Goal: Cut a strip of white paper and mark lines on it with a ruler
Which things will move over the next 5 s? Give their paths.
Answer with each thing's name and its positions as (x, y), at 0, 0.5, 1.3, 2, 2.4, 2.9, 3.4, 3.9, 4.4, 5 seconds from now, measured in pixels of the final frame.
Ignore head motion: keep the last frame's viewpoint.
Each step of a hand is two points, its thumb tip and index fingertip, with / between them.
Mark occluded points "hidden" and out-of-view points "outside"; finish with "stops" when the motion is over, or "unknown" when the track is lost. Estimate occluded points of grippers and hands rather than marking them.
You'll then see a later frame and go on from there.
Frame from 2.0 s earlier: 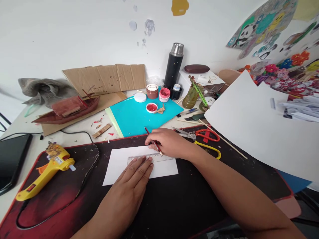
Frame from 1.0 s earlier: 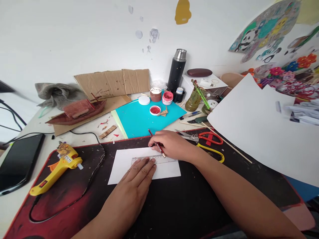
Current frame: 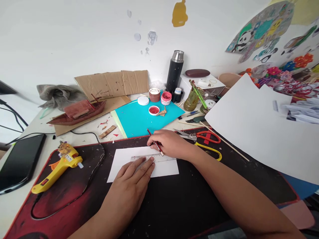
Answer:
red pencil with eraser: (156, 142) (155, 142) (155, 142) (155, 142) (155, 142) (156, 136) (164, 128) (166, 126) stops
right hand: (151, 146)/(149, 147) (151, 146)/(148, 147) (151, 144)/(149, 147) (151, 145)/(149, 147) (154, 143)/(151, 148) (148, 137)/(147, 141) (153, 124)/(153, 133) (161, 113)/(160, 130) stops

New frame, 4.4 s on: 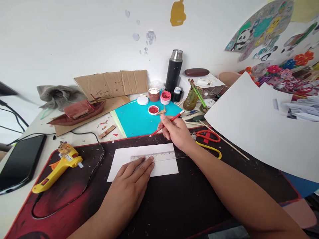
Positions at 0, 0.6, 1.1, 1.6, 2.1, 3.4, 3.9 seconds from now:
right hand: (160, 112)/(159, 130) (158, 114)/(158, 130) (156, 116)/(155, 130) (155, 117)/(155, 131) (154, 119)/(156, 134) (151, 122)/(157, 138) (151, 123)/(155, 137)

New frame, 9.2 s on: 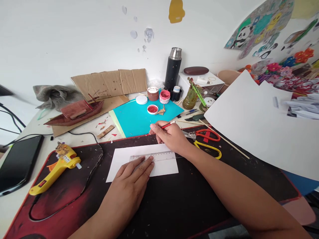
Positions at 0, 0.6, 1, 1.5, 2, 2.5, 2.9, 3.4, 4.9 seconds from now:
red pencil with eraser: (161, 128) (161, 128) (161, 128) (160, 129) (154, 137) (154, 140) stops
right hand: (149, 123)/(154, 137) (149, 123)/(153, 137) (148, 123)/(152, 136) (147, 126)/(153, 137) (142, 144)/(144, 141) stops

